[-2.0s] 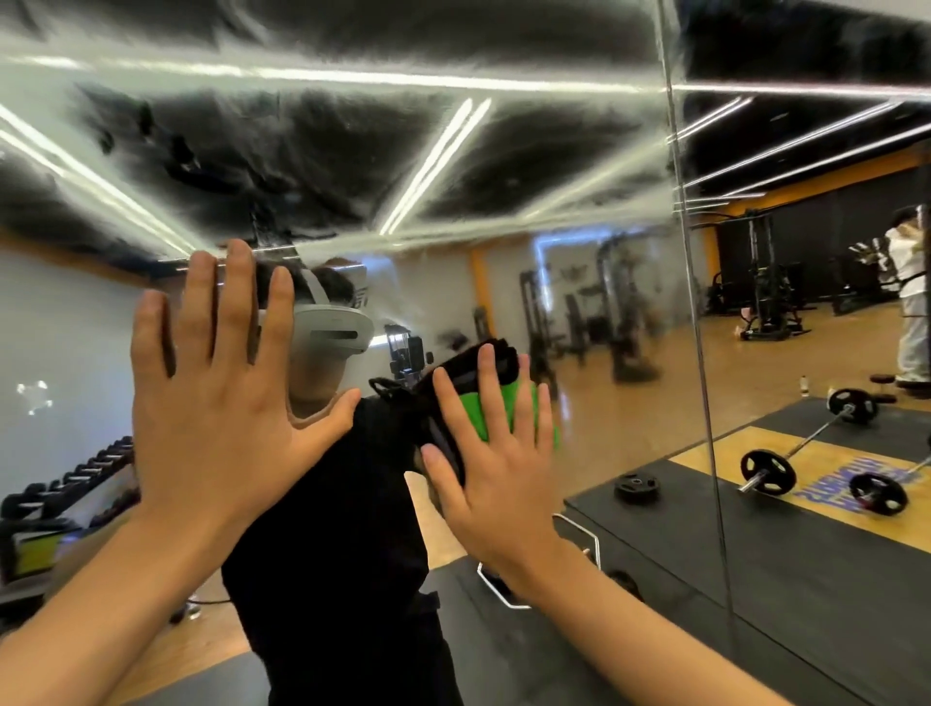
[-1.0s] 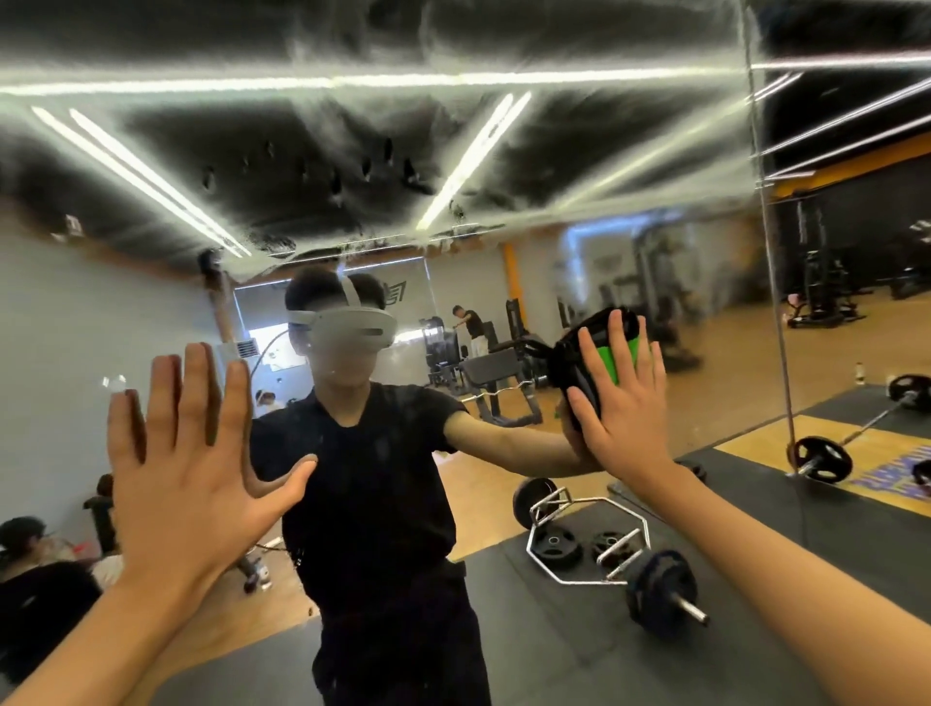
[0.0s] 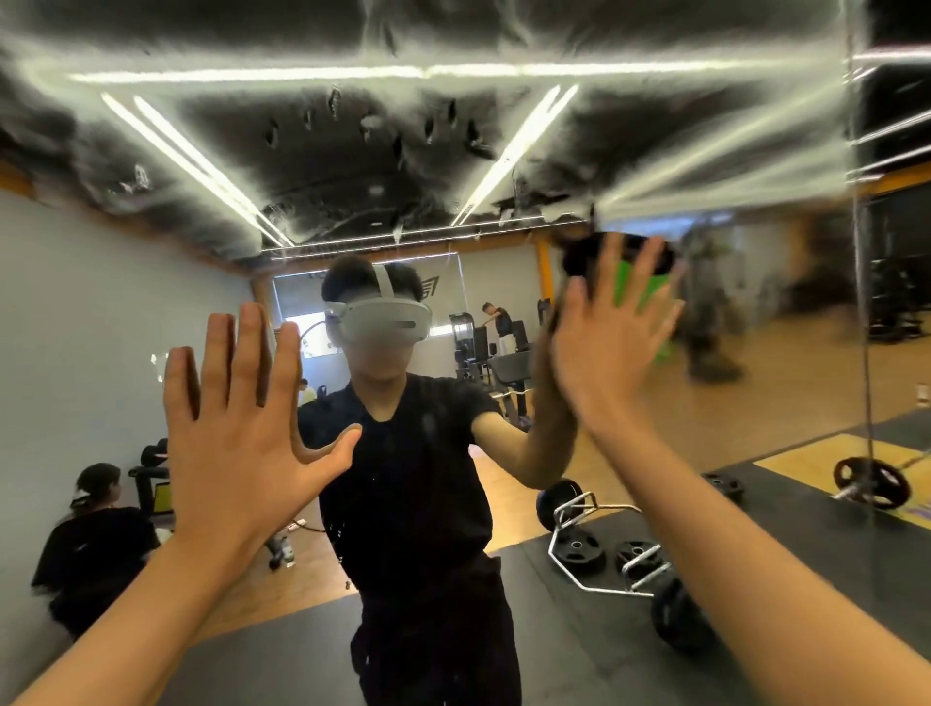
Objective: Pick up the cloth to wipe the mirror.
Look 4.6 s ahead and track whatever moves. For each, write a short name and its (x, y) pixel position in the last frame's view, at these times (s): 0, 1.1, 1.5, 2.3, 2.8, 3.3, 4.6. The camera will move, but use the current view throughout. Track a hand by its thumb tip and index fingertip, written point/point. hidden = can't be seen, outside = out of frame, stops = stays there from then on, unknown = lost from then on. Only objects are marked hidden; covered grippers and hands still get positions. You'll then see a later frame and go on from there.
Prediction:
green and black cloth: (618, 284) (549, 123) (455, 101) (635, 273) (647, 396) (559, 407) (645, 316)
right hand: (578, 277)/(622, 230) (493, 118)/(540, 58) (416, 134)/(415, 63) (599, 276)/(638, 224) (612, 411)/(633, 355) (512, 438)/(516, 379) (610, 316)/(654, 276)

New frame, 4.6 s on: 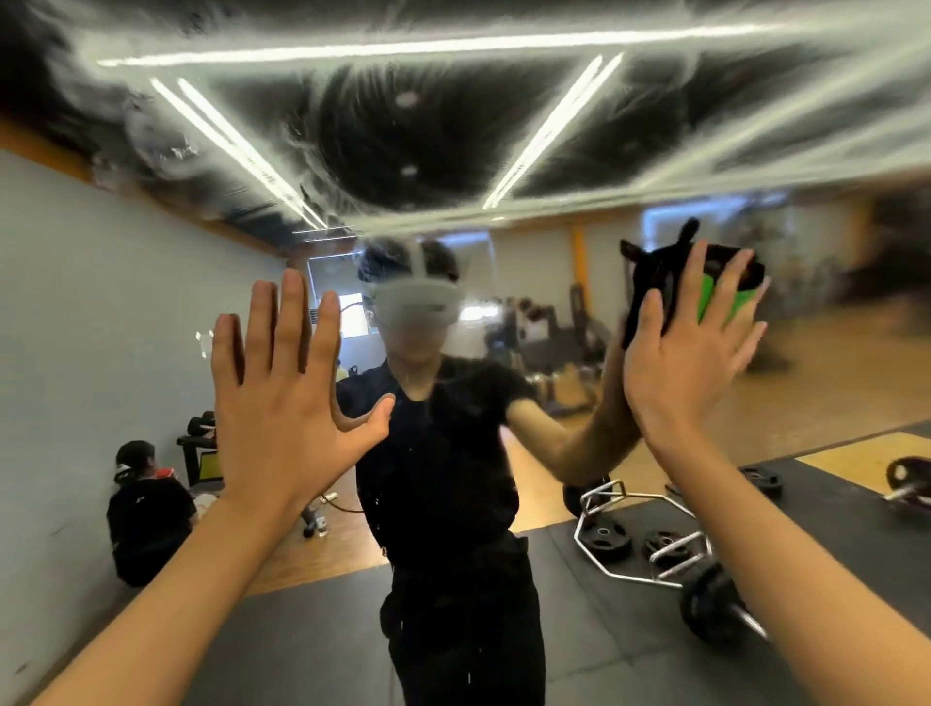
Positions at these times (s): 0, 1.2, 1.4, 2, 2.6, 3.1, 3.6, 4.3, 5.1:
green and black cloth: (698, 294) (506, 377) (508, 376) (504, 380) (415, 391) (206, 254) (57, 220) (290, 364) (305, 417)
left hand: (384, 389)/(319, 286) (381, 391)/(318, 288) (366, 392)/(319, 288) (100, 476)/(35, 361) (102, 470)/(39, 363) (112, 468)/(40, 368) (106, 465)/(38, 367) (110, 463)/(36, 366) (102, 460)/(27, 364)
right hand: (660, 293)/(710, 251) (457, 399)/(479, 333) (456, 399)/(480, 332) (463, 397)/(488, 333) (377, 418)/(386, 351) (172, 300)/(166, 222) outside (258, 403)/(257, 331) (268, 419)/(311, 358)

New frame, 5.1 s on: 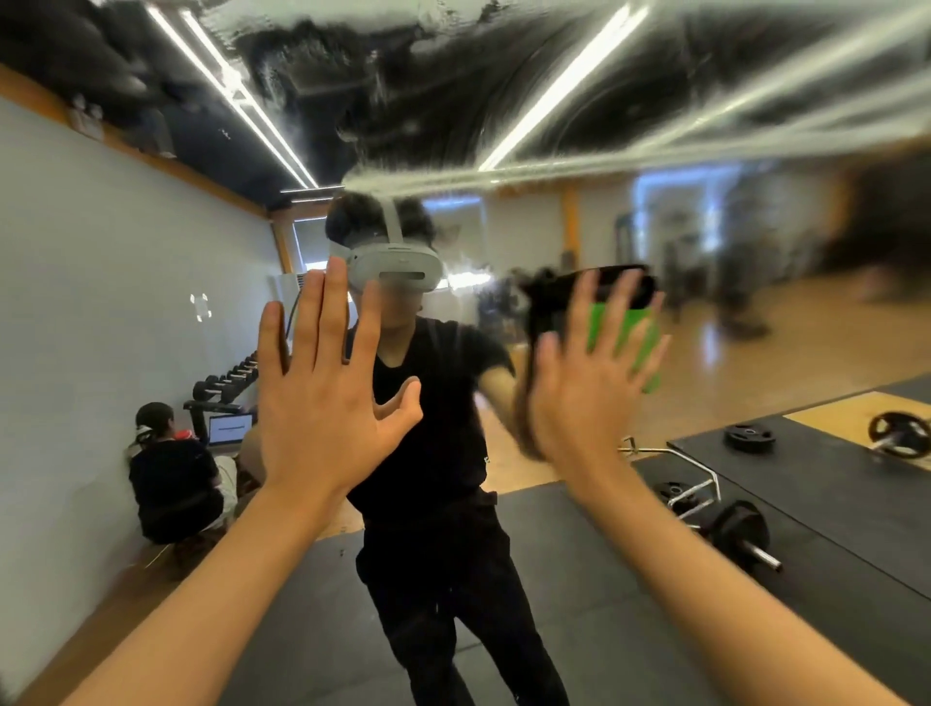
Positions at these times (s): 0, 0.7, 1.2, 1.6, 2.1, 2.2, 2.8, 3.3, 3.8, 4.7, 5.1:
green and black cloth: (594, 328) (525, 416) (554, 289) (693, 214) (682, 245) (550, 240) (545, 346) (546, 349) (540, 349) (413, 396) (466, 380)
left hand: (407, 367)/(361, 272) (406, 370)/(361, 275) (406, 368)/(360, 273) (409, 369)/(361, 275) (408, 371)/(363, 274) (406, 369)/(361, 275) (407, 369)/(364, 274) (404, 367)/(358, 276) (288, 414)/(231, 303) (129, 460)/(38, 359) (123, 457)/(38, 362)
right hand: (552, 331)/(600, 274) (467, 448)/(470, 386) (508, 309)/(528, 243) (650, 202)/(704, 152) (641, 225)/(698, 187) (506, 245)/(541, 181) (497, 366)/(518, 306) (490, 366)/(517, 305) (487, 367)/(519, 306) (372, 403)/(412, 342) (422, 398)/(451, 333)

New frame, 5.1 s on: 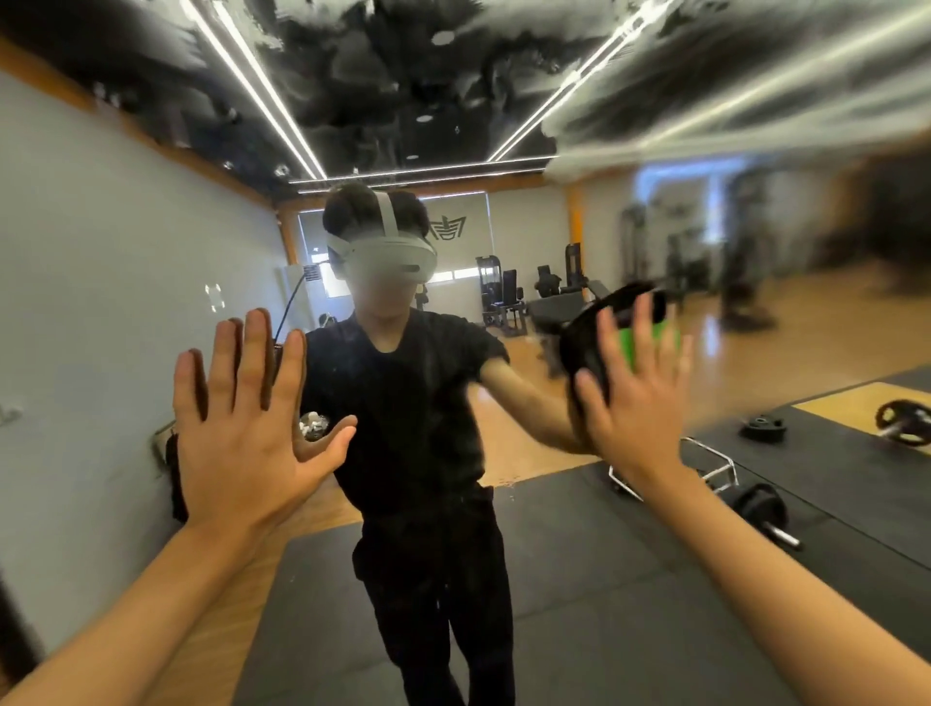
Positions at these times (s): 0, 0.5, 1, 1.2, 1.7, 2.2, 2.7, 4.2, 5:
green and black cloth: (623, 346) (503, 250) (341, 142) (533, 54) (504, 94) (417, 159) (496, 352) (456, 403) (441, 404)
left hand: (344, 410)/(284, 326) (319, 406)/(282, 328) (319, 404)/(282, 327) (322, 404)/(285, 327) (319, 403)/(284, 328) (319, 404)/(284, 328) (305, 400)/(282, 330) (312, 407)/(283, 327) (80, 480)/outside
right hand: (580, 363)/(606, 306) (464, 287)/(474, 214) (294, 204)/(276, 121) (477, 71)/outside (447, 138)/(460, 50) (372, 203)/(370, 122) (452, 387)/(459, 324) (393, 425)/(418, 365) (400, 417)/(431, 363)

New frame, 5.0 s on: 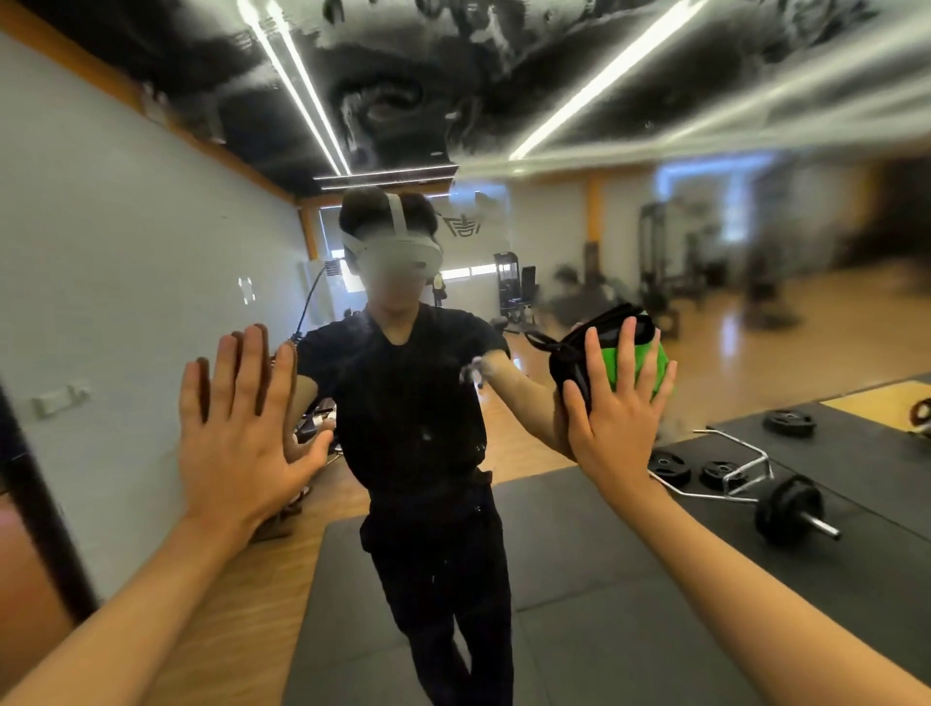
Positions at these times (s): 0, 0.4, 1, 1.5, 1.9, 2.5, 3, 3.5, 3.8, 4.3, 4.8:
green and black cloth: (611, 361) (463, 397) (500, 312) (430, 266) (437, 381) (430, 412) (482, 361) (523, 395) (459, 411) (456, 391) (456, 391)
left hand: (323, 417)/(277, 336) (303, 410)/(276, 338) (304, 410)/(274, 340) (296, 411)/(277, 341) (302, 408)/(278, 339) (305, 408)/(278, 339) (304, 406)/(277, 338) (302, 411)/(278, 340) (303, 411)/(277, 343) (304, 412)/(278, 343) (278, 432)/(248, 351)
right hand: (574, 372)/(598, 327) (418, 445)/(403, 395) (453, 352)/(446, 295) (403, 318)/(370, 268) (413, 439)/(373, 400) (418, 466)/(373, 435) (452, 412)/(425, 366) (488, 427)/(490, 371) (408, 440)/(416, 383) (401, 419)/(410, 366) (408, 417)/(421, 362)

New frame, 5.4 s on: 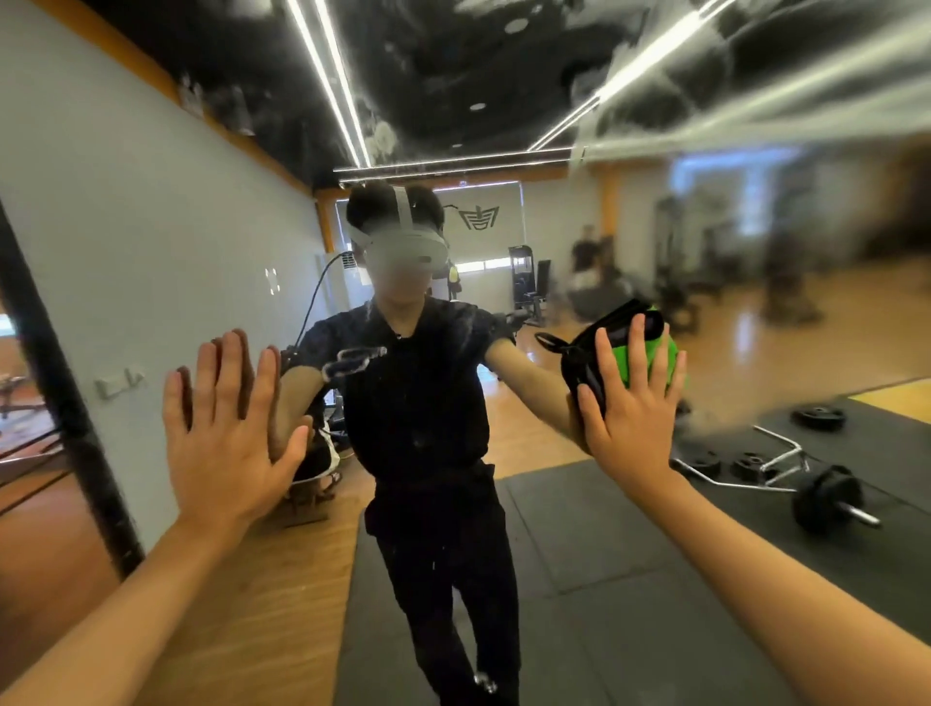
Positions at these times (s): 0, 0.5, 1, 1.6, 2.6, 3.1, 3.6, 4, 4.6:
green and black cloth: (623, 360) (560, 395) (604, 369) (570, 334) (457, 355) (381, 143) (418, 111) (443, 148) (479, 150)
left hand: (300, 414)/(260, 342) (295, 412)/(257, 343) (293, 414)/(258, 343) (289, 413)/(257, 347) (290, 416)/(259, 348) (294, 415)/(262, 346) (293, 416)/(263, 346) (293, 418)/(263, 346) (203, 390)/(121, 312)
right hand: (585, 375)/(606, 326) (517, 406)/(550, 355) (564, 375)/(607, 331) (530, 340)/(572, 291) (423, 413)/(395, 361) (327, 187)/(327, 109) (359, 133)/(384, 52) (400, 180)/(404, 106) (439, 165)/(486, 95)

